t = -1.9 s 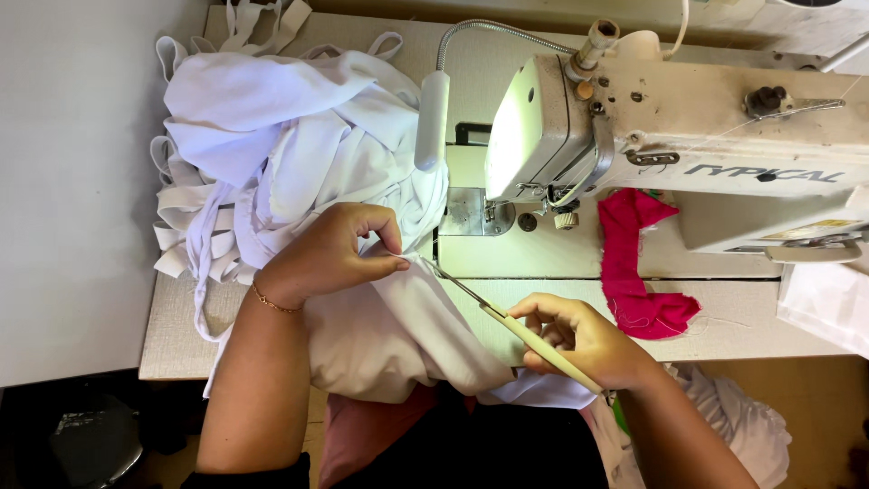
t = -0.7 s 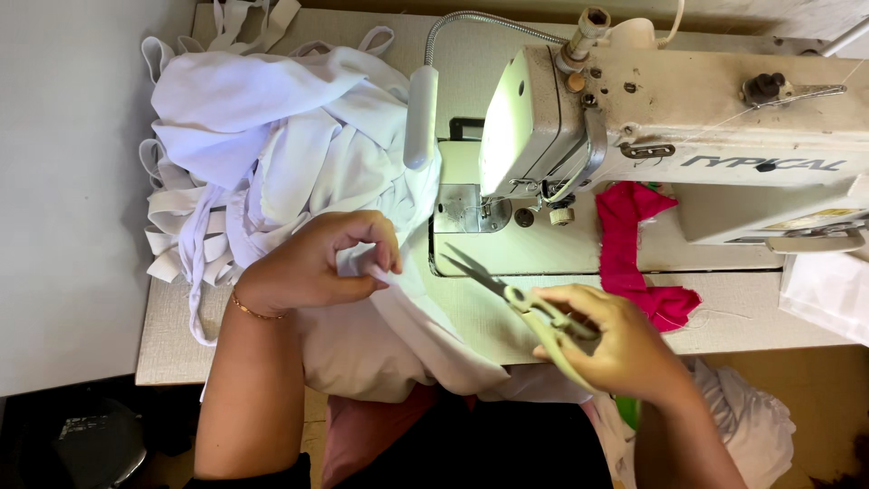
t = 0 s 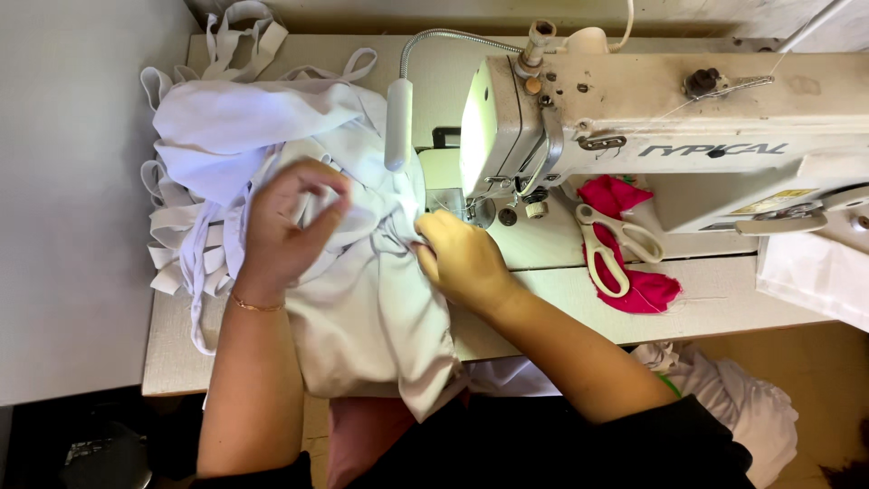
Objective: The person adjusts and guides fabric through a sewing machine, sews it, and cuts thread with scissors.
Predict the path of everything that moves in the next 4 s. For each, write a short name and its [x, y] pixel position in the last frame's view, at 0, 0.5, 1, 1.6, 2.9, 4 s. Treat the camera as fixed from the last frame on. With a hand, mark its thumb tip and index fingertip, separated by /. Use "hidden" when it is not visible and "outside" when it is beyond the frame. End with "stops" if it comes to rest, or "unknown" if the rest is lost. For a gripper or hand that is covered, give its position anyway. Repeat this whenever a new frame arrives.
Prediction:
white fabric garment: [339, 238] [344, 244] [391, 314] [394, 322] [392, 299] [517, 336]
left hand: [358, 222]/[352, 189] [308, 242]/[297, 215] [437, 256]/[453, 252] [460, 244]/[460, 244] [371, 174]/[366, 147] [348, 219]/[347, 204]
right hand: [417, 247]/[418, 234] [447, 279]/[432, 260] [481, 209]/[495, 206] [484, 260]/[487, 255] [469, 313]/[471, 301] [538, 281]/[518, 274]

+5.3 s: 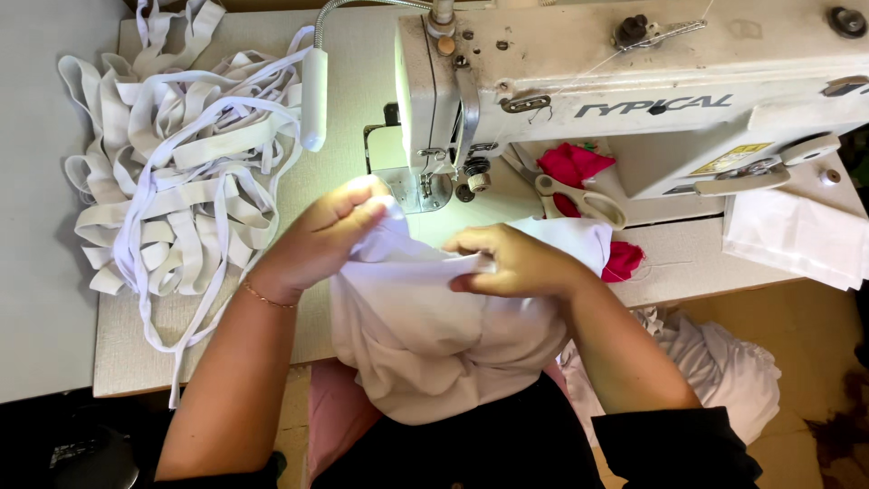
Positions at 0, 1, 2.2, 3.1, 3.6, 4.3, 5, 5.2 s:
white fabric garment: [441, 312] [427, 258] [351, 259] [341, 233] [216, 208] [187, 223] [235, 242] [186, 215]
left hand: [379, 205]/[384, 229] [260, 168]/[252, 134] [259, 144]/[262, 112] [450, 363]/[345, 265] [194, 213]/[163, 122] [313, 240]/[311, 222] [184, 76]/[197, 42] [294, 118]/[316, 90]
right hand: [456, 287]/[443, 244] [409, 343]/[408, 350] [411, 288]/[401, 267] [354, 241]/[362, 239] [403, 312]/[407, 301] [427, 258]/[451, 243] [340, 316]/[359, 255] [376, 297]/[382, 272]

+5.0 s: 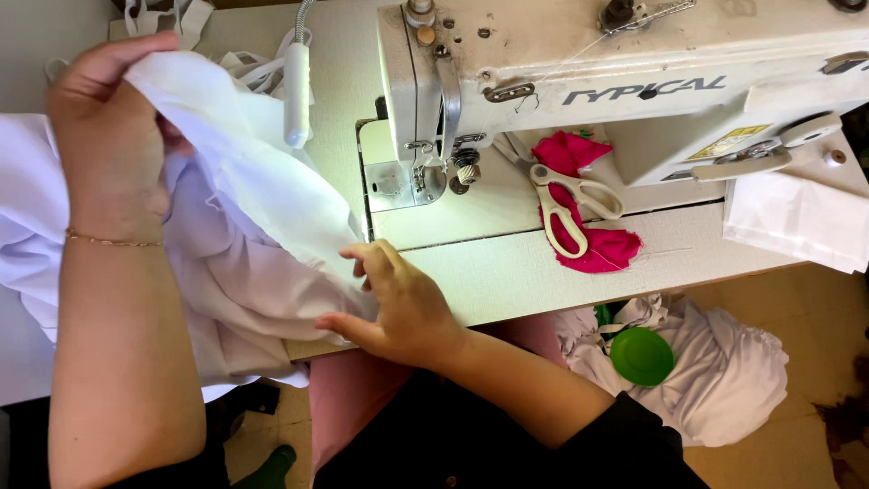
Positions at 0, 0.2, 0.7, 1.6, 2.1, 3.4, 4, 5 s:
white fabric garment: [224, 244] [175, 219] [208, 214] [209, 234] [210, 217] [218, 236] [225, 233] [220, 227]
left hand: [167, 79]/[177, 44] [281, 117]/[302, 88] [343, 158]/[355, 152] [381, 167]/[385, 164] [318, 125]/[343, 114] [410, 175]/[400, 174] [403, 183]/[397, 170] [401, 167]/[387, 111]
right hand: [333, 315]/[350, 254] [370, 294]/[375, 269] [379, 263]/[388, 223] [432, 284]/[421, 268] [418, 283]/[425, 284] [426, 277]/[436, 282] [408, 297]/[405, 247] [407, 313]/[408, 262]

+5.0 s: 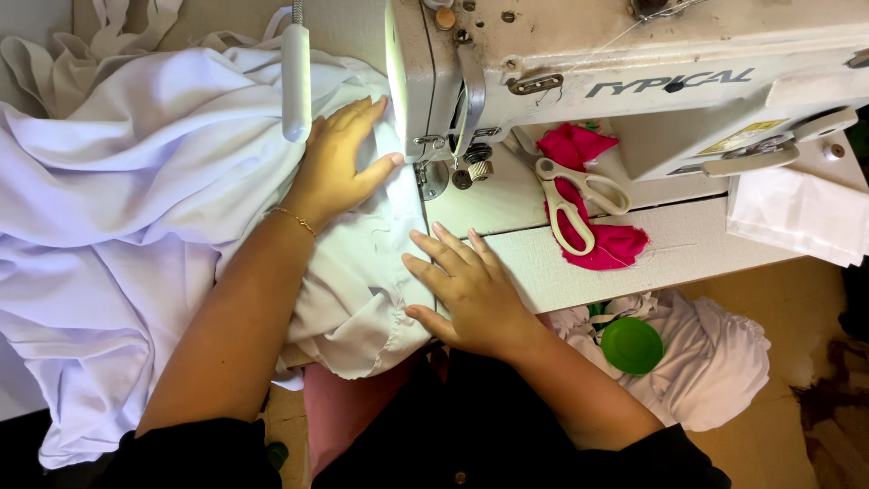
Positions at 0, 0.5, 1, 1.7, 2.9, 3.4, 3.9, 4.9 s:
white fabric garment: [204, 224] [201, 227] [198, 225] [202, 225] [200, 230] [203, 228] [204, 216] [205, 202]
left hand: [398, 158]/[382, 98] [393, 171]/[377, 104] [396, 172]/[381, 111] [371, 156]/[367, 96] [417, 214]/[401, 151] [416, 234]/[400, 149] [414, 228]/[399, 140] [401, 199]/[403, 105]
right hand: [407, 313]/[407, 259] [414, 328]/[410, 246] [426, 345]/[412, 263] [407, 312]/[408, 233] [430, 293]/[427, 290] [408, 297]/[411, 230] [408, 285]/[413, 219] [399, 262]/[415, 204]

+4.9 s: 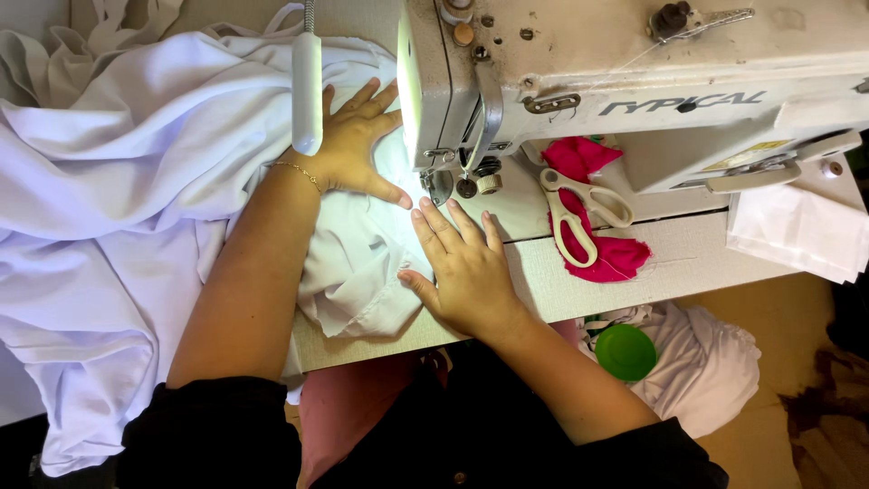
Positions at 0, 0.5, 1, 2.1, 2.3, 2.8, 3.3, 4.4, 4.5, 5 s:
white fabric garment: [204, 211] [165, 230] [146, 215] [218, 225] [229, 242] [241, 223] [233, 201] [223, 275] [221, 276] [240, 248]
left hand: [404, 210]/[407, 115] [297, 243]/[296, 217] [299, 275]/[271, 187] [166, 180]/[186, 169] [146, 178]/[173, 168] [246, 245]/[244, 174] outside/[19, 65] [428, 323]/[436, 330] [415, 321]/[438, 312] [345, 336]/[368, 350]
right hand: [400, 275]/[417, 217] [384, 340]/[384, 324] [527, 263]/[557, 217] [479, 369]/[476, 347] [480, 484]/[478, 477] [594, 191]/[584, 193] [648, 205]/[640, 213] [440, 396]/[424, 377] [457, 352]/[450, 332] [415, 441]/[418, 377]

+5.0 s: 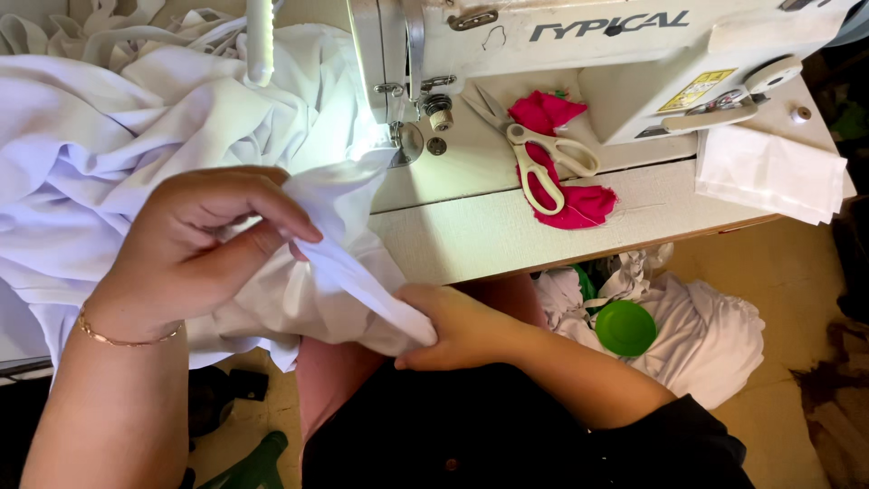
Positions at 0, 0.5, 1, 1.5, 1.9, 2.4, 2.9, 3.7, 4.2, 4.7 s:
white fabric garment: [210, 163] [211, 222] [216, 202] [211, 189] [210, 221] [216, 228] stops
left hand: [304, 235]/[323, 243] [387, 300]/[417, 307] [369, 106]/[363, 75] [358, 96]/[350, 55] [352, 203]/[367, 157] [371, 259]/[372, 260] [408, 249]/[399, 251] [404, 241]/[389, 187] [400, 266]/[392, 206] [405, 315]/[434, 269]
right hand: [388, 362]/[393, 310] [429, 402]/[419, 378] [401, 276]/[426, 241] [422, 292]/[426, 261] [419, 318]/[421, 268] [424, 315]/[422, 283] [419, 330]/[437, 295] [425, 334]/[417, 328] [415, 335]/[407, 330] [419, 347]/[415, 336]

